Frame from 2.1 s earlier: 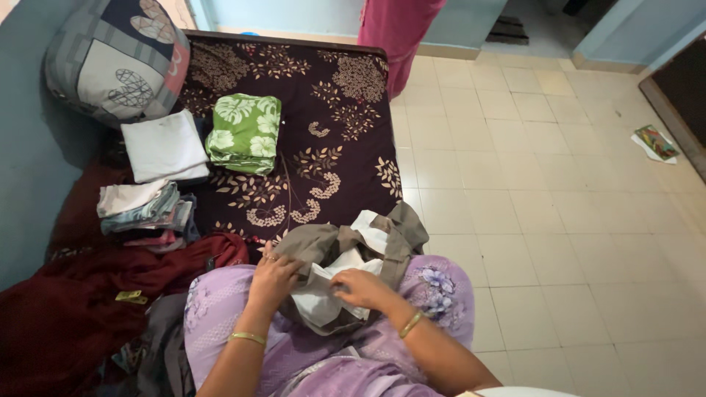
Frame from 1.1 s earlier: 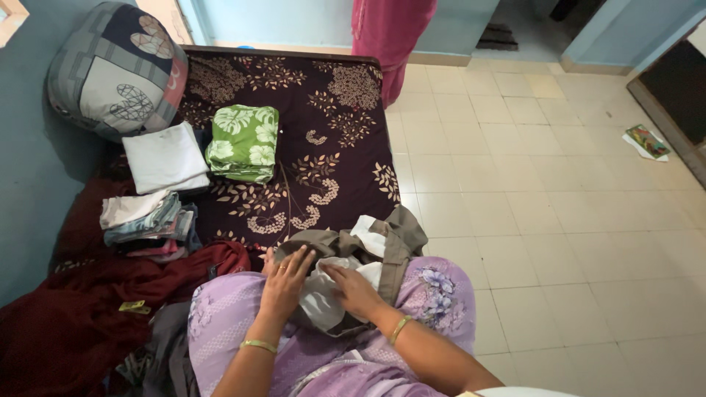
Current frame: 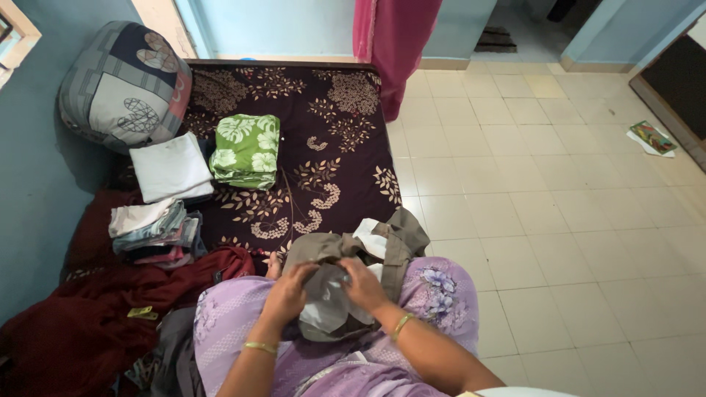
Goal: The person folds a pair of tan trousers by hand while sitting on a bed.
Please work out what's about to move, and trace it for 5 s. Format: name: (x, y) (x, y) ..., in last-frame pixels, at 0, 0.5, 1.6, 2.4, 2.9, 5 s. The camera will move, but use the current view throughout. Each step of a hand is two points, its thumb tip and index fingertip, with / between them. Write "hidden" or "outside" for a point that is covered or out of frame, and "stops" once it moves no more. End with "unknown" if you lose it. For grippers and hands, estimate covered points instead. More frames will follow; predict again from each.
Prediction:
tan trousers: (353, 256) (337, 264) (344, 269) (340, 275) (342, 284) outside
left hand: (301, 285)/(313, 265) (253, 303)/(265, 297) (339, 321)/(341, 287) (328, 329)/(338, 319) (290, 350)/(294, 327) outside
right hand: (340, 280)/(340, 262) (349, 316)/(340, 310) (414, 311)/(394, 301) (409, 318)/(399, 314) (408, 347)/(393, 333) outside

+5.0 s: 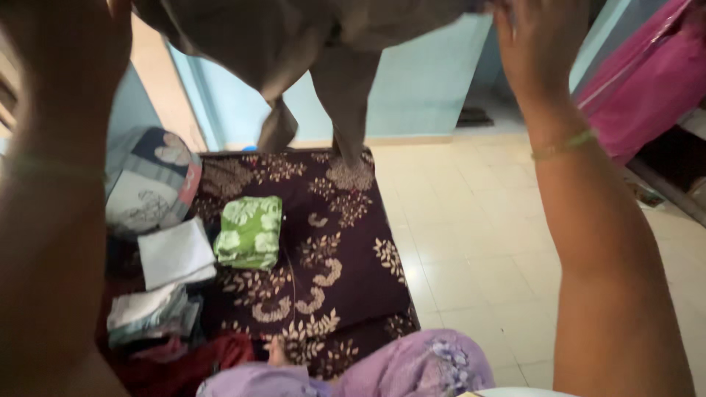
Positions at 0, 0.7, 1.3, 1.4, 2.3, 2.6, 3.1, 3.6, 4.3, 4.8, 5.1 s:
tan trousers: (314, 39) (313, 265) (317, 266) (318, 265) (314, 265) (320, 261) (315, 266) stops
left hand: (140, 10)/(134, 27) (265, 345)/(251, 343) (245, 346)/(244, 334) (245, 349)/(243, 336) (247, 349)/(253, 332) (256, 343)/(264, 333) (260, 359)/(271, 348) (264, 361)/(274, 356) (270, 352)/(272, 347) (264, 350)/(267, 342) (261, 349)/(263, 340)
right hand: (500, 13)/outside (380, 324)/(392, 321) (391, 314)/(395, 306) (394, 313)/(393, 306) (384, 320)/(378, 316) (405, 294)/(403, 294) (396, 317)/(392, 319) (374, 328)/(363, 315) (386, 327)/(388, 322) (378, 321)/(378, 305) (380, 327)/(386, 318)

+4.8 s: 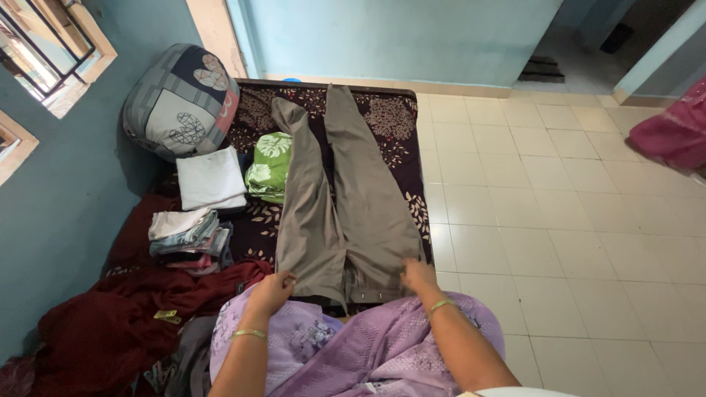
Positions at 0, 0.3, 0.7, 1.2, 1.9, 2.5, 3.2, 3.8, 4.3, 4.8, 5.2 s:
tan trousers: (343, 212) (342, 212) (340, 213) (343, 213) (341, 213) (332, 220) (342, 227) (344, 228) (354, 237) (360, 232) (364, 236)
left hand: (289, 284)/(293, 278) (287, 283)/(289, 276) (287, 283)/(289, 278) (287, 280)/(275, 274) (291, 277)/(279, 251) (260, 262)/(251, 244) (300, 297)/(299, 270) (312, 289)/(308, 266) (373, 392)/(380, 377) (343, 269)/(325, 253) (360, 307)/(358, 293)
right hand: (401, 275)/(403, 260) (403, 280)/(409, 272) (398, 278)/(407, 263) (410, 282)/(419, 274) (413, 271)/(422, 250) (389, 275)/(388, 268) (421, 275)/(420, 270) (373, 288)/(374, 275) (358, 293)/(363, 274) (355, 318)/(348, 309) (377, 261)/(363, 264)

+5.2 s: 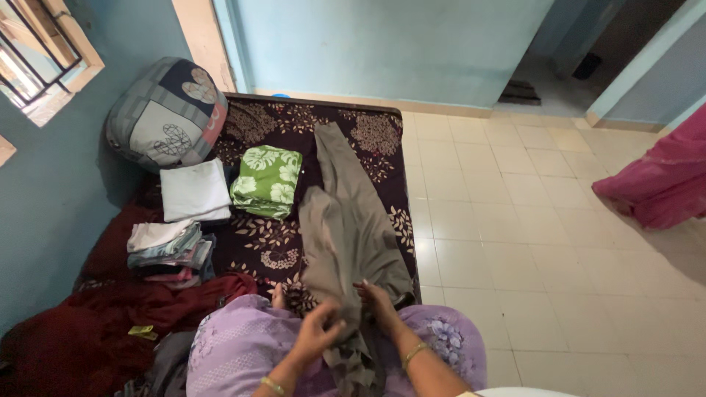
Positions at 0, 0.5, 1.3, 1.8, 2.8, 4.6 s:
tan trousers: (349, 251) (347, 261) (345, 277) (346, 287) (340, 282) (337, 270)
left hand: (344, 325)/(342, 311) (325, 297)/(312, 284) (275, 287)/(291, 267) (269, 311)/(293, 281) (267, 308)/(292, 290) (308, 193)/(305, 196)
right hand: (362, 277)/(347, 280) (345, 300)/(342, 284) (350, 289)/(346, 283) (348, 309)/(353, 273) (416, 254)/(406, 248) (373, 298)/(372, 275)

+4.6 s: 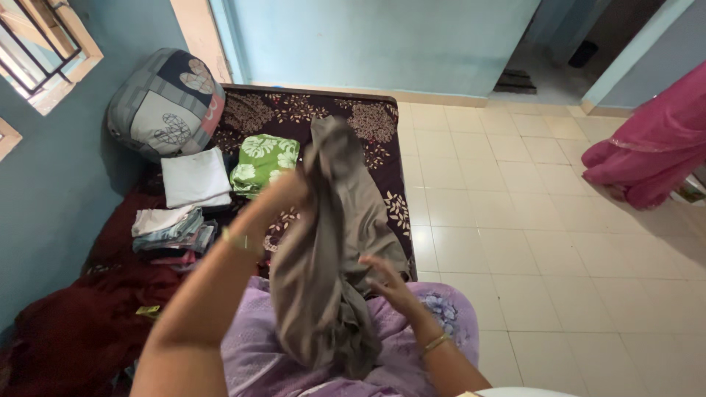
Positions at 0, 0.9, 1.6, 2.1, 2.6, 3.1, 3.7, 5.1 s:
tan trousers: (333, 254) (337, 226) (342, 221) (337, 245) (317, 279) (318, 267) (318, 260) (316, 267)
left hand: (305, 179)/(302, 182) (338, 321)/(332, 295) (308, 329)/(315, 308) (239, 306)/(259, 287) (234, 372)/(246, 355) (297, 357)/(305, 345) (303, 326)/(304, 313) (250, 351)/(258, 340)
right hand: (368, 279)/(367, 258) (361, 300)/(360, 288) (392, 278)/(401, 268) (422, 276)/(412, 260) (414, 341)/(406, 332) (358, 364)/(343, 335) (349, 342)/(342, 331) (353, 349)/(344, 342)

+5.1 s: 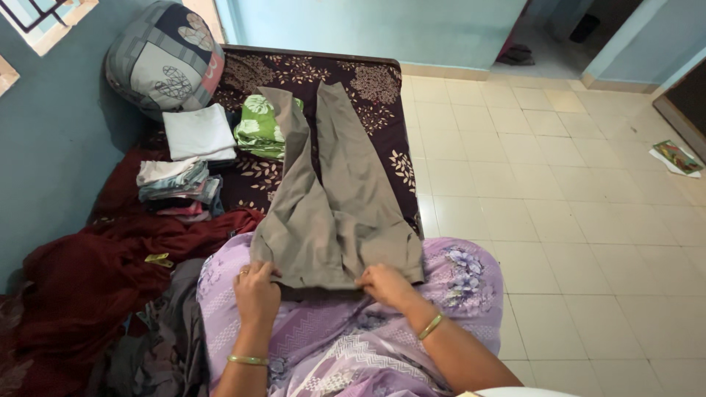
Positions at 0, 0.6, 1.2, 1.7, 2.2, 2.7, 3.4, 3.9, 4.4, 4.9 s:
tan trousers: (331, 207) (331, 207) (330, 207) (329, 207) (335, 195) (338, 198) (334, 194) (328, 237) (313, 286) (289, 259)
left hand: (269, 282)/(277, 271) (267, 281)/(275, 272) (283, 272)/(258, 254) (281, 280)/(259, 273) (341, 254)/(336, 242) (333, 258)/(327, 253) (349, 293)/(347, 255) (278, 346)/(287, 307) outside (171, 303)/(166, 270)
right hand: (366, 285)/(357, 280) (367, 293)/(363, 288) (406, 259)/(420, 246) (388, 267)/(404, 230) (378, 259)/(390, 239) (388, 249)/(398, 227) (361, 286)/(355, 264) (382, 257)/(384, 238) (360, 249)/(335, 227) (370, 174)/(356, 172)

